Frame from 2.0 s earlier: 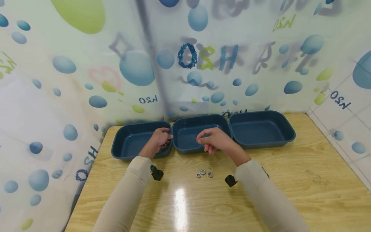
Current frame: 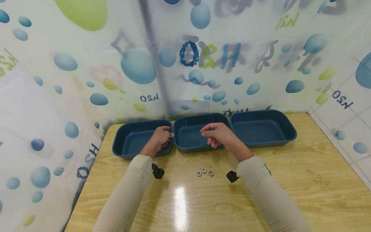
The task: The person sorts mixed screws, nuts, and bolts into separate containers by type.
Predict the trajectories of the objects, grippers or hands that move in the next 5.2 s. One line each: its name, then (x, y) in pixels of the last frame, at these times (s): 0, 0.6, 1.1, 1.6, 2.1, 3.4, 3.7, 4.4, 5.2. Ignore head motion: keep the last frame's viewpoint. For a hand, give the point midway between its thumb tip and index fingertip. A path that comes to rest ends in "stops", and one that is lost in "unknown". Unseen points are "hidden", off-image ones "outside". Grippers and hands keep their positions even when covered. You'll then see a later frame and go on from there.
small dark screw: (210, 168) (210, 168) (210, 168) (210, 168) (210, 165) (204, 150) (205, 140) (206, 132) hidden
right hand: (198, 133) (203, 150) (207, 163) (207, 168) (207, 166) (200, 149) (201, 139) (203, 131) (202, 142)

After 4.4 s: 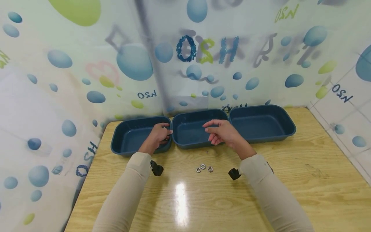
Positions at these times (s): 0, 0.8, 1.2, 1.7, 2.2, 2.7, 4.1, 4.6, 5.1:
small dark screw: hidden hidden hidden hidden hidden (208, 155) (203, 150) (204, 131) (205, 127)
right hand: (201, 128) (201, 139) (202, 147) (203, 152) (202, 152) (204, 155) (199, 150) (201, 129) (201, 125)

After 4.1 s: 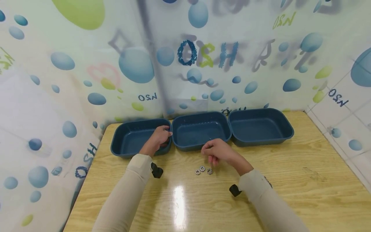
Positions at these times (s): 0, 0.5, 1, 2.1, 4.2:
small dark screw: (202, 152) (204, 133) (204, 129) (206, 132) (204, 138)
left hand: (167, 129) (167, 129) (167, 129) (167, 128) (196, 169)
right hand: (199, 152) (200, 131) (201, 127) (203, 131) (281, 118)

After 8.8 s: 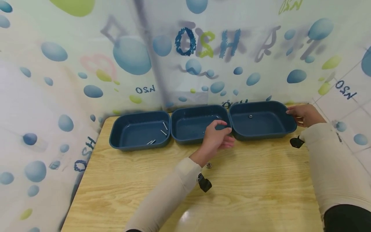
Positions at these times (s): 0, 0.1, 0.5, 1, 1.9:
left hand: (227, 126) (226, 127) (223, 136) (210, 151) unknown

